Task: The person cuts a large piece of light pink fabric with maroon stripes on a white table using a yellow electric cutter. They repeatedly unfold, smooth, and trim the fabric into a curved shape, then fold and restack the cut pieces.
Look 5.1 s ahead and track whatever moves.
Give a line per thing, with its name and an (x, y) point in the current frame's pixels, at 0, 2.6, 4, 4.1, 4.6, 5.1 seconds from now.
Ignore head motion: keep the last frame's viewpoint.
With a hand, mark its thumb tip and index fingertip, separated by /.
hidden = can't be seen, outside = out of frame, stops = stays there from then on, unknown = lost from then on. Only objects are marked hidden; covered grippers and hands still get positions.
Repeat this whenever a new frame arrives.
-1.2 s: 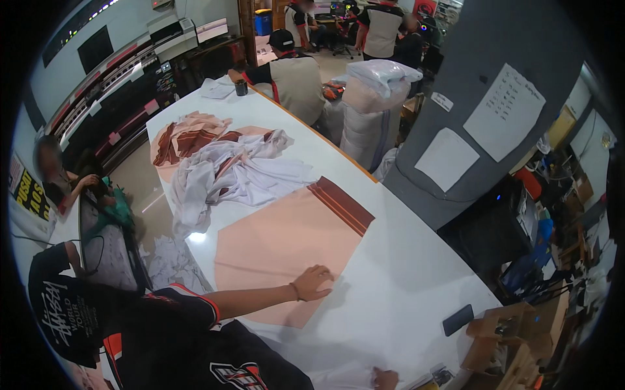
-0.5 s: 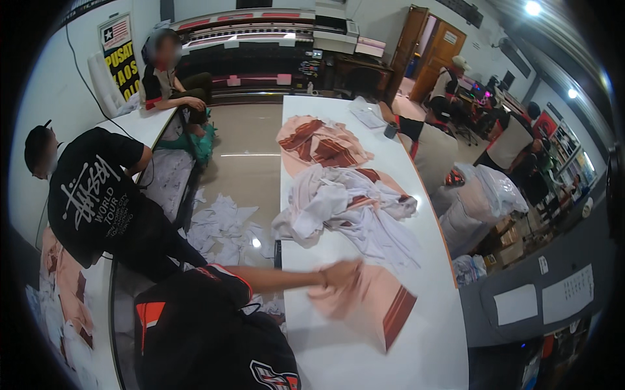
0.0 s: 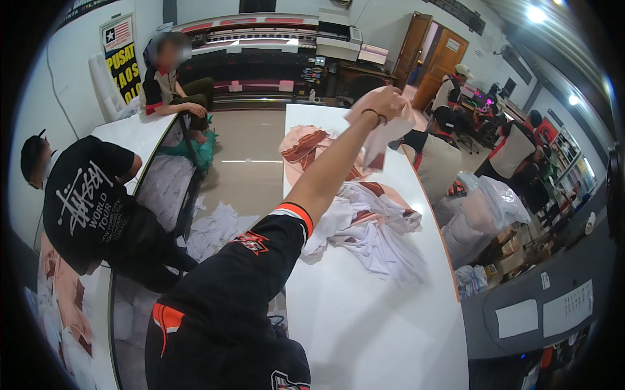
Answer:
small pink fabric panel with maroon stripe: (383, 125) (347, 159) stops
large pink and white fabric with maroon stripes: (334, 219) (334, 219) (336, 331) (337, 334) (359, 349) (344, 337)
left hand: (402, 106)/(396, 93) (379, 200)/(385, 195) (316, 271)/(331, 258) (315, 270)/(331, 261) (351, 281)/(358, 270) (386, 339)/(400, 334)

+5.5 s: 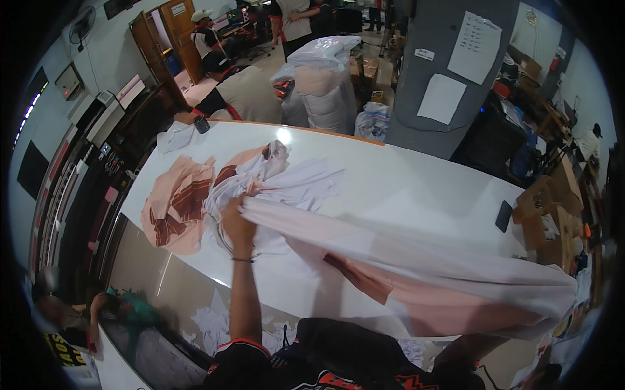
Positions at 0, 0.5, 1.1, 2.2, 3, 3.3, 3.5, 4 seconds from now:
large pink and white fabric with maroon stripes: (391, 273) (344, 226) (316, 247) (404, 230) (409, 151) (386, 214) (370, 212) (354, 217)
left hand: (252, 206)/(246, 193) (177, 111)/(182, 109) (364, 318)/(368, 301) (212, 158)/(207, 145) (157, 93)/(163, 81) (175, 204)/(177, 193) (201, 224)/(199, 210) (319, 272)/(314, 257)
right hand: (544, 290)/(549, 283) (520, 179)/(517, 172) (448, 265)/(457, 258) (513, 245)/(526, 233) (538, 186)/(546, 174) (522, 266)/(527, 258) (487, 281)/(491, 268) (450, 283)/(460, 270)

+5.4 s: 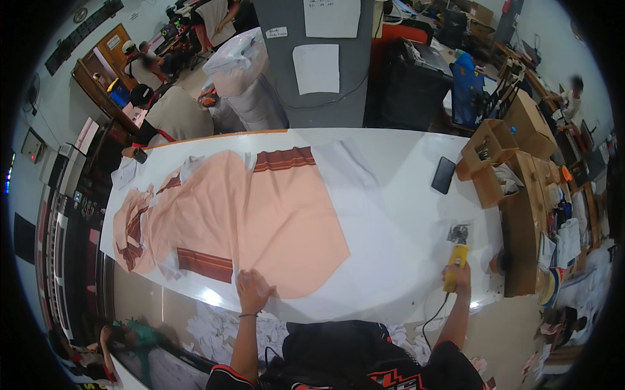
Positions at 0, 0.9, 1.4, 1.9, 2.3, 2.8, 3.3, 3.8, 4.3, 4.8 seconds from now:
large pink and white fabric with maroon stripes: (259, 222) (255, 234) (256, 234) (250, 234) (244, 234) (243, 233) stops
yellow electric fabric cutter: (456, 258) (387, 319) (374, 336) (364, 306) (354, 286) (347, 263) (336, 231) (325, 196) (315, 169) (310, 158)
left hand: (274, 288)/(252, 269) (275, 310)/(256, 287) (286, 311)/(275, 288) (284, 305)/(271, 284) (284, 305)/(271, 285) (284, 306)/(271, 287) (284, 308)/(272, 289) stops
right hand: (450, 265)/(454, 261) (389, 337)/(402, 326) (376, 348)/(394, 342) (373, 316)/(390, 311) (368, 299)/(385, 290) (363, 279)/(380, 268) (353, 249)/(369, 239) (341, 218)/(357, 208) (330, 188)/(345, 179) (324, 175)/(339, 167)

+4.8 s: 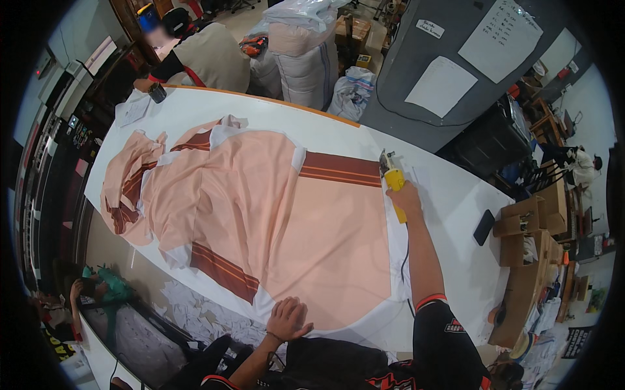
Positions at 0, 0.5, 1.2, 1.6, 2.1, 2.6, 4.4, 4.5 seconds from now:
large pink and white fabric with maroon stripes: (278, 222) (276, 222) (280, 222) (268, 225) (249, 233) (250, 251) (297, 201) (297, 195)
yellow electric fabric cutter: (393, 176) (411, 204) (428, 345) (440, 312) (460, 281) (455, 292) hidden hidden
left hand: (312, 325)/(302, 305) (311, 323)/(303, 305) (351, 301)/(354, 283) (352, 312)/(353, 306) (330, 290)/(319, 278) (346, 311)/(345, 307) (111, 85)/(118, 90) (112, 81)/(126, 84)
right hand: (388, 192)/(403, 187) (403, 216)/(408, 214) (424, 352)/(423, 350) (437, 316)/(437, 318) (455, 281)/(463, 284) (349, 297)/(354, 290) (498, 205)/(499, 189) (499, 197)/(497, 181)

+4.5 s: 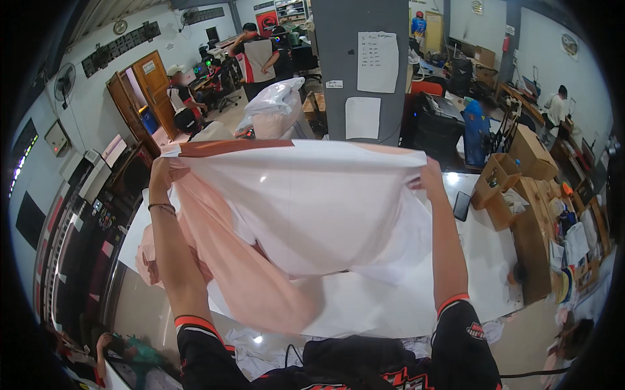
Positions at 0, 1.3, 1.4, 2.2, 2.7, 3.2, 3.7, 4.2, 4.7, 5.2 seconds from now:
large pink and white fabric with maroon stripes: (288, 216) (298, 237) (298, 236) (292, 249) (283, 245) (284, 245) (287, 247) (294, 251) stops
yellow electric fabric cutter: hidden (454, 260) (454, 261) (442, 267) (386, 217) (388, 190) (419, 288) (430, 317) (416, 339) (416, 336)
left hand: (168, 147)/(174, 151) (296, 286)/(287, 274) (315, 291)/(308, 277) (300, 299)/(289, 287) (317, 308)/(295, 283) (314, 313)/(292, 288) (340, 324)/(331, 296) (337, 331)/(327, 302) (330, 326)/(322, 303) (329, 324)/(324, 305)
right hand: (420, 157)/(415, 149) (455, 266)/(466, 265) (455, 263)/(464, 265) (441, 274)/(445, 274) (387, 224)/(393, 222) (385, 200)/(394, 197) (418, 306)/(429, 295) (426, 340)/(437, 327) (414, 359)/(427, 343) (414, 356)/(428, 340)

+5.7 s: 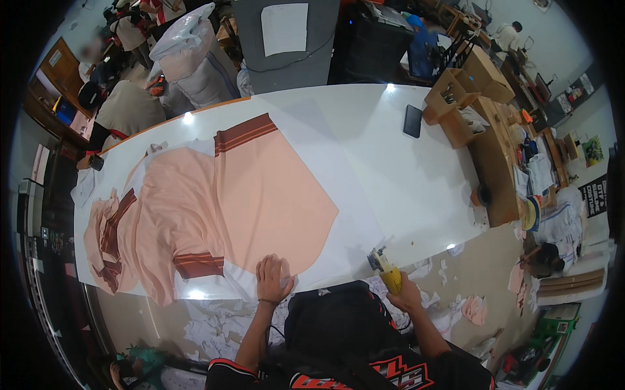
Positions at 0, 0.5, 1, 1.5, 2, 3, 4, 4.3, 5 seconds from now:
yellow electric fabric cutter: (388, 273) (384, 263) (373, 237) (358, 216) (341, 192) (295, 129) (305, 126) (366, 196) (406, 245)
left hand: (291, 278)/(280, 260) (291, 278)/(280, 261) (292, 277)/(281, 262) (293, 277)/(281, 261) (293, 278)/(282, 265) (296, 279)/(284, 266) (296, 278)/(285, 265) (294, 278)/(285, 265) (315, 263)/(309, 249)
right hand: (389, 294)/(400, 274) (383, 281)/(396, 267) (375, 255)/(386, 240) (363, 235)/(374, 219) (345, 211)/(356, 195) (298, 145)/(309, 132) (305, 139)/(310, 131) (365, 209)/(368, 199) (405, 253)/(406, 251)

